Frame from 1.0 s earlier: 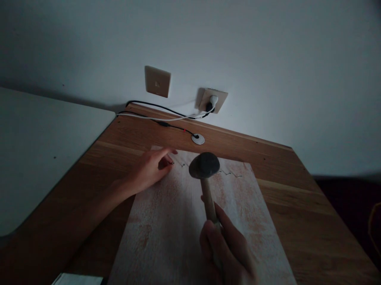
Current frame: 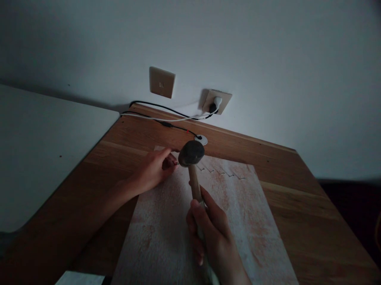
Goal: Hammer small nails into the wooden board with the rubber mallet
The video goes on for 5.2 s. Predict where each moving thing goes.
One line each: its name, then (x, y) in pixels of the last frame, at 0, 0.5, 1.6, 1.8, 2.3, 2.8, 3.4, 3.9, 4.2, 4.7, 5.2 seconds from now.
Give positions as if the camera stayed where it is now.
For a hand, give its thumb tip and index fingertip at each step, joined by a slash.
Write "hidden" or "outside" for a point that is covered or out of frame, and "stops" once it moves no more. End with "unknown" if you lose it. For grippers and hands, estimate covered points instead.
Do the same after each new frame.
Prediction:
rubber mallet with wooden handle: (195, 184) (190, 186) (193, 184) (191, 185) (192, 185) (189, 186) (189, 186) (189, 187) (188, 187) (222, 201) (248, 229)
right hand: (190, 197)/(186, 188) (186, 200)/(181, 192) (188, 199)/(182, 190) (186, 199)/(184, 189) (185, 200)/(182, 189) (183, 201)/(181, 192) (184, 201)/(182, 192) (184, 202)/(180, 192) (183, 201)/(177, 195) (219, 222)/(208, 203) (242, 246)/(229, 245)

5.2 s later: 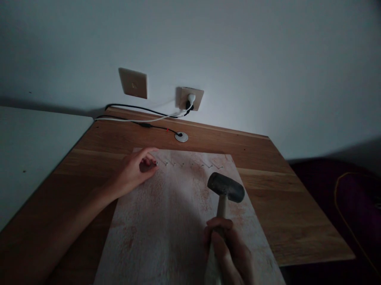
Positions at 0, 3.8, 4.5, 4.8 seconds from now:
rubber mallet with wooden handle: (221, 212) (303, 197) stops
pale wooden board: (184, 211) (292, 199) stops
left hand: (155, 166)/(158, 153) (231, 203)/(241, 176) (234, 201)/(240, 178) (232, 171)/(231, 161)

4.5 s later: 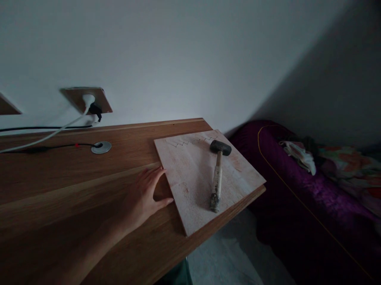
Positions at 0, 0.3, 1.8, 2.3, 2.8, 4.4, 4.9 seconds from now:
pale wooden board: (208, 173) (209, 174) (148, 208) (120, 215) (97, 227) stops
left hand: (170, 196)/(168, 172) (159, 169)/(157, 159) (73, 184)/(76, 176) (27, 195)/(33, 187) (58, 203)/(73, 192) unknown

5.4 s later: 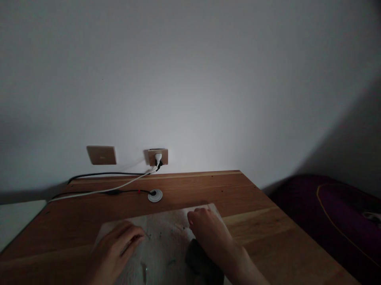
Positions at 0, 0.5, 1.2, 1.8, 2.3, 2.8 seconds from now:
left hand: (142, 233)/(143, 240) (148, 249)/(148, 249) (153, 231)/(150, 237) (157, 240)/(166, 232) (156, 235)/(169, 237) (164, 228)/(159, 234)
right hand: (196, 223)/(190, 228) (176, 245)/(173, 244) (178, 229)/(173, 226) (172, 233)/(169, 227) (169, 231)/(166, 232) (172, 251)/(167, 246)

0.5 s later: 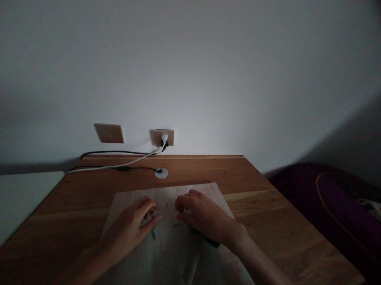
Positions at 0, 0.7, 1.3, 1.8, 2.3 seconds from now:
left hand: (156, 214)/(157, 215) (160, 202)/(158, 206) (164, 208)/(172, 203) (162, 204)/(174, 207) (169, 200)/(166, 204)
right hand: (181, 213)/(178, 212) (182, 201)/(178, 199) (177, 204)/(174, 199) (175, 202)/(172, 203) (178, 217)/(173, 213)

